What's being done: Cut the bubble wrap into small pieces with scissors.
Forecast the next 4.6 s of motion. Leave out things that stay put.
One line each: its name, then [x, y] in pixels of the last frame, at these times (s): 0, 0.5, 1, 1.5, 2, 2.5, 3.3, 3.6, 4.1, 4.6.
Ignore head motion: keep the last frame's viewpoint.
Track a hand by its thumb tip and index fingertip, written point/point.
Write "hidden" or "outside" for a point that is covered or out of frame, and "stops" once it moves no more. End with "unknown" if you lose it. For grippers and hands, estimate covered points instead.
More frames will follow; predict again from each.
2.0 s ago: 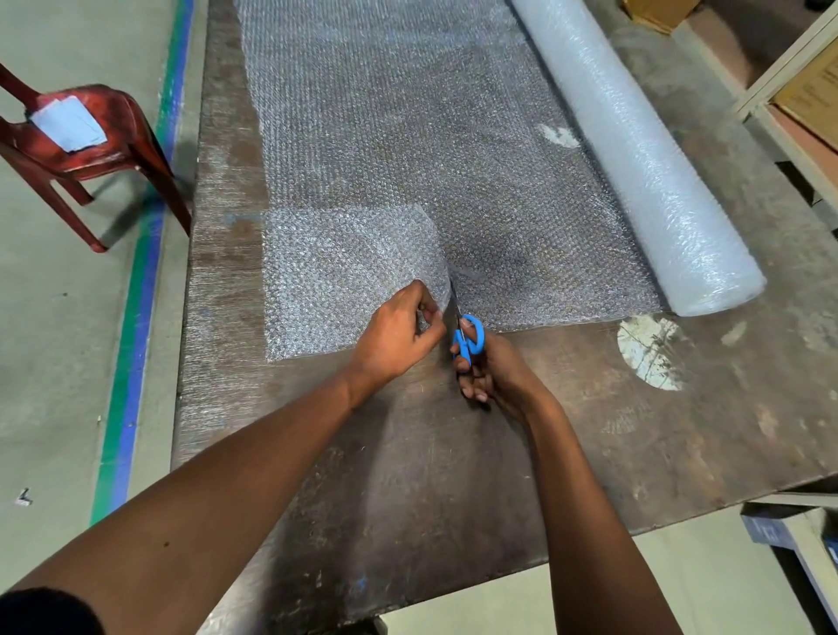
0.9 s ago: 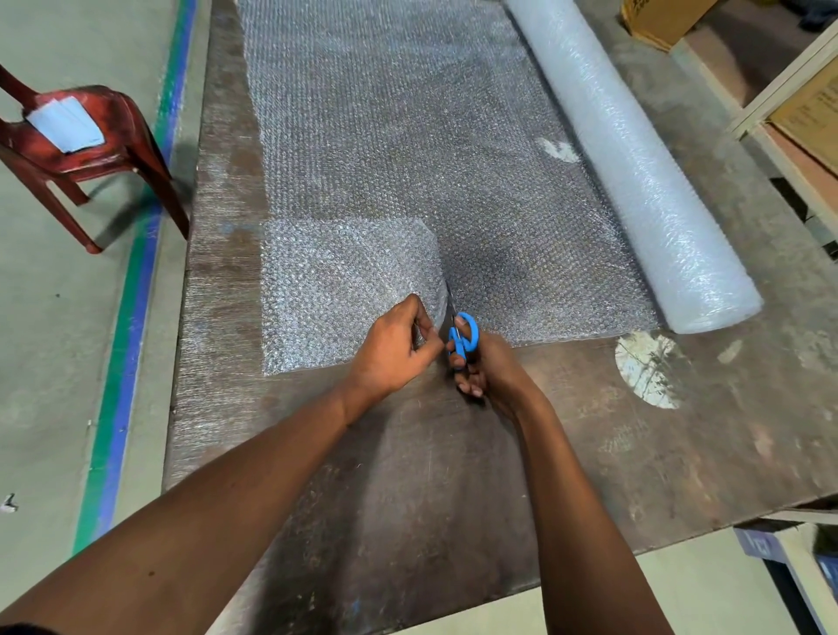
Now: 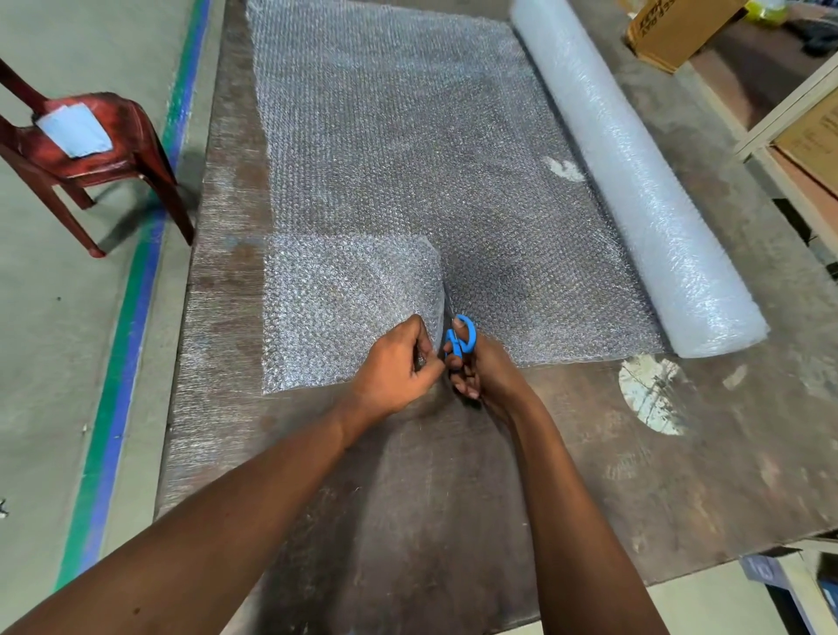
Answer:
blue-handled scissors: [457, 327] [455, 313] [456, 308] [450, 305] [450, 286] [450, 277] [440, 261] [439, 256] [434, 251] [433, 239]
small square of bubble wrap: [350, 309] [349, 310] [349, 310] [349, 311] [349, 310] [349, 312] [348, 315] [349, 316] [358, 328] [360, 332]
large bubble wrap sheet on a roll: [441, 173] [440, 171] [439, 169] [439, 167] [437, 167] [437, 166] [433, 160] stops
left hand: [435, 359]/[425, 352] [434, 361]/[425, 353] [436, 360]/[425, 353] [432, 355]/[425, 348] [423, 349]/[419, 348] [421, 345]/[418, 347] [420, 348]/[418, 348] [427, 330]/[420, 338] [398, 243]/[388, 209] [397, 240]/[388, 211]
right hand: [457, 319]/[444, 353] [454, 306]/[442, 338] [457, 296]/[444, 334] [449, 301]/[440, 327] [449, 278]/[440, 312] [449, 268]/[440, 303] [440, 254]/[431, 284] [439, 246]/[429, 281] [433, 241]/[424, 275] [433, 230]/[424, 263]

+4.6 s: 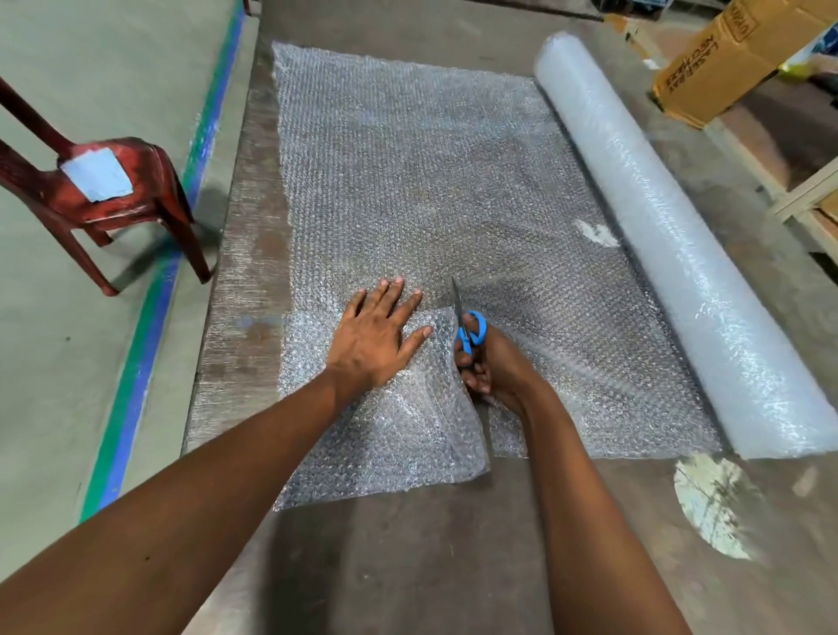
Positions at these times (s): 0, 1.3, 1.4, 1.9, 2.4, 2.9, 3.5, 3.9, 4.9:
blue-handled scissors: [466, 323] [452, 287] [451, 284] [452, 273] [455, 266] [450, 257] [446, 244] [447, 241] [440, 219]
small square of bubble wrap: [380, 408] [393, 444] [392, 445] [401, 429] stops
large bubble wrap sheet on a roll: [465, 240] [431, 203] [428, 201] [425, 190] [449, 192] [447, 190] [445, 188] [442, 185] [440, 175]
left hand: [427, 325]/[416, 288] [417, 318]/[417, 292] [418, 317]/[418, 290] [424, 269]/[425, 239] [424, 262]/[427, 250] [422, 265]/[431, 248] [421, 266]/[430, 251] [421, 265]/[429, 252] [400, 234]/[420, 207]
right hand: [466, 314]/[455, 349] [451, 280]/[444, 312] [452, 278]/[443, 308] [453, 270]/[443, 296] [455, 262]/[447, 292] [452, 250]/[441, 282] [448, 236]/[438, 268] [448, 234]/[438, 263] [444, 215]/[431, 239]

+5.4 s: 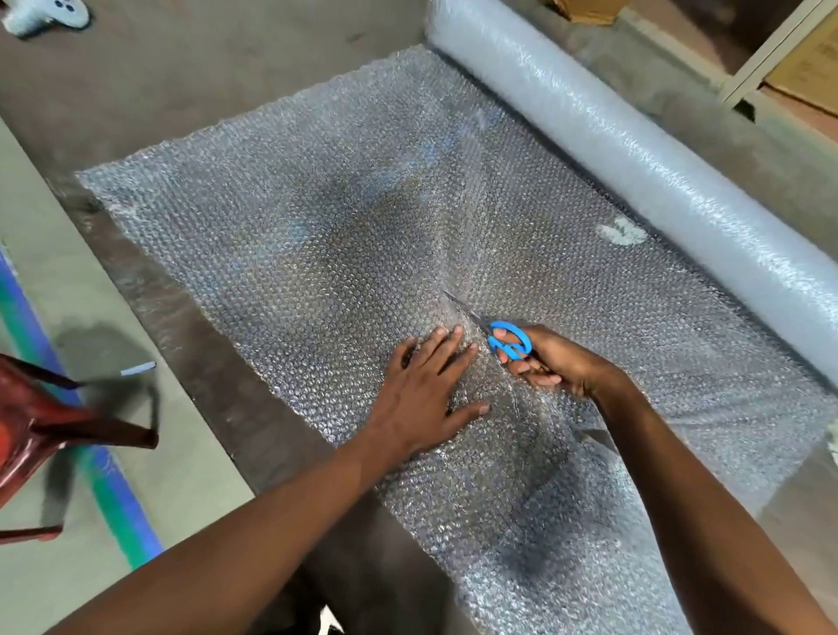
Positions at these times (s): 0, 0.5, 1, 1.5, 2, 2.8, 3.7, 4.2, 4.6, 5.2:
blue-handled scissors: [495, 333] [479, 319] [462, 304] [448, 289] [435, 278] [413, 259] [387, 237] [375, 225] [369, 221] [351, 208]
large bubble wrap sheet on a roll: [469, 288] [464, 286] [472, 281] [473, 270] [464, 262] [462, 249] [454, 240] [448, 231] [440, 227] [426, 217]
left hand: [487, 400]/[470, 342] [471, 385]/[466, 343] [468, 390]/[467, 346] [466, 386]/[471, 344] [389, 298]/[396, 265] [385, 309]/[397, 278] [384, 308]/[394, 284] [382, 307]/[394, 283] [341, 258]/[346, 232] [334, 256]/[342, 223]
right hand: [495, 328]/[495, 353] [476, 317]/[479, 343] [464, 298]/[464, 330] [448, 281]/[448, 317] [436, 274]/[438, 303] [413, 253]/[416, 286] [386, 232]/[391, 267] [375, 220]/[378, 253] [371, 215]/[371, 248] [352, 202]/[355, 234]

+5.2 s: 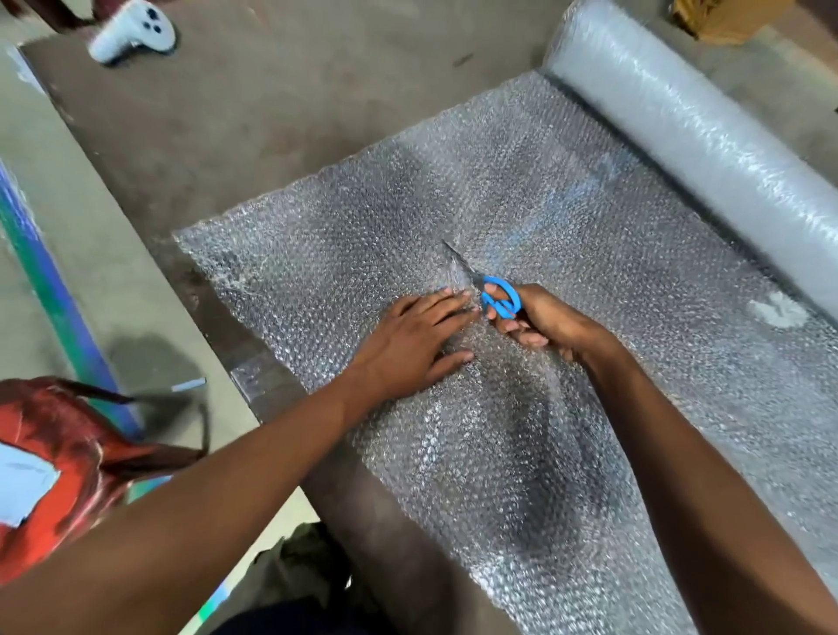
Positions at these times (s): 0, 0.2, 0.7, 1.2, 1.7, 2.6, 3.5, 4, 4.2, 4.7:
blue-handled scissors: [486, 287] [481, 278] [467, 256] [453, 240] [436, 218] [411, 193] [382, 163] [377, 160] [374, 134] [392, 202]
large bubble wrap sheet on a roll: [589, 314] [590, 313] [599, 312] [601, 310] [598, 301] [592, 291] [587, 280] [591, 279] [593, 274] [634, 293]
left hand: [473, 350]/[475, 305] [472, 349]/[474, 306] [470, 357]/[473, 306] [459, 365]/[463, 300] [424, 281]/[428, 250] [399, 279]/[406, 232] [397, 278]/[405, 230] [397, 279]/[405, 231] [397, 279]/[404, 231] [388, 282]/[385, 227]
right hand: [489, 281]/[487, 316] [484, 275]/[483, 308] [468, 255]/[468, 286] [453, 235]/[452, 268] [439, 214]/[439, 247] [410, 186]/[412, 220] [380, 161]/[386, 190] [375, 163]/[382, 187] [373, 141]/[377, 164] [392, 209]/[387, 224]

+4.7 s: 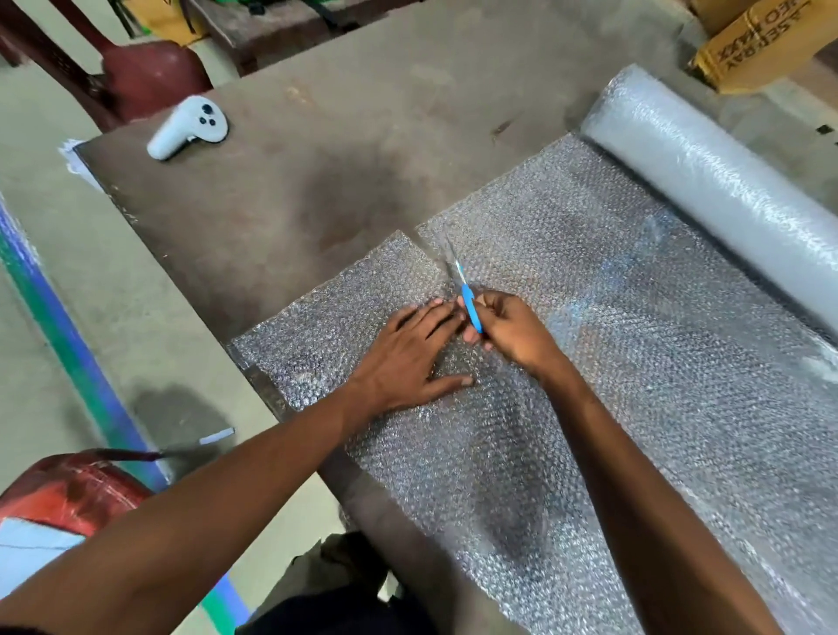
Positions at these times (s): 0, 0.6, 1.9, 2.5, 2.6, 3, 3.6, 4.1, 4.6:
blue-handled scissors: [466, 293] [555, 435] outside outside outside outside outside outside outside
long strip of bubble wrap: [524, 491] [622, 567] [590, 577] [587, 574] [588, 575] [593, 580] [602, 600] [602, 596] [619, 610]
left hand: [472, 377]/[456, 314] [517, 476]/[518, 405] outside outside outside outside outside outside outside
right hand: [468, 302]/[460, 314] [544, 445]/[523, 460] outside outside outside outside outside outside outside

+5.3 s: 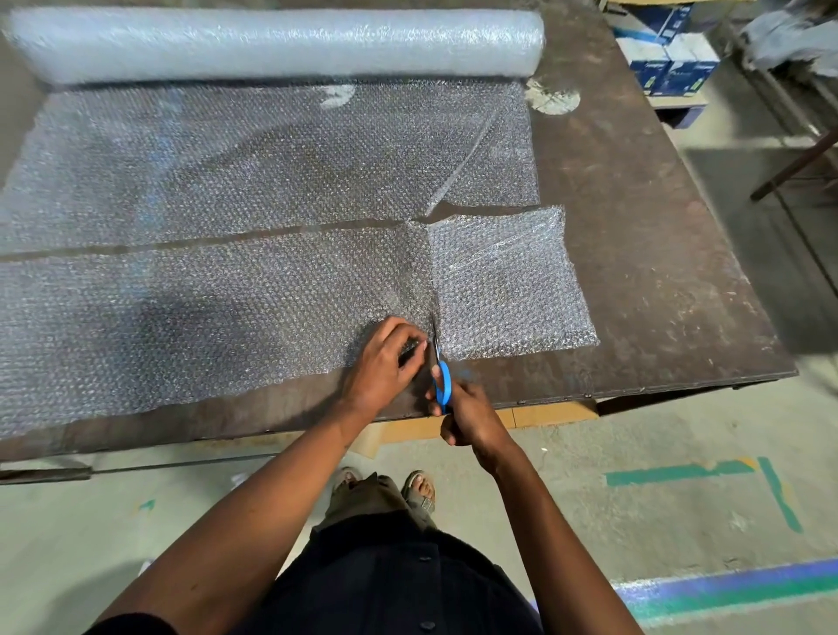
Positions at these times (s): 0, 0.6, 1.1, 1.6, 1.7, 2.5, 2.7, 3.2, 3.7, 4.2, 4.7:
blue-handled scissors: [440, 371] [441, 351] [442, 343] [437, 332] [438, 332] [437, 318] [438, 317] [436, 311] [435, 302] [430, 298] [431, 285]
left hand: [419, 345]/[419, 338] [417, 350]/[419, 337] [415, 345]/[416, 333] [414, 341]/[413, 332] [413, 340]/[411, 330] [404, 333]/[400, 327] stops
right hand: [436, 365]/[429, 400] [438, 342]/[427, 381] [443, 336]/[427, 375] [433, 331]/[425, 359] [432, 332]/[426, 358] [434, 311]/[423, 347] [433, 310]/[426, 344] [433, 305]/[422, 339] [432, 292]/[423, 329] [425, 295]/[422, 325] [426, 276]/[421, 312]

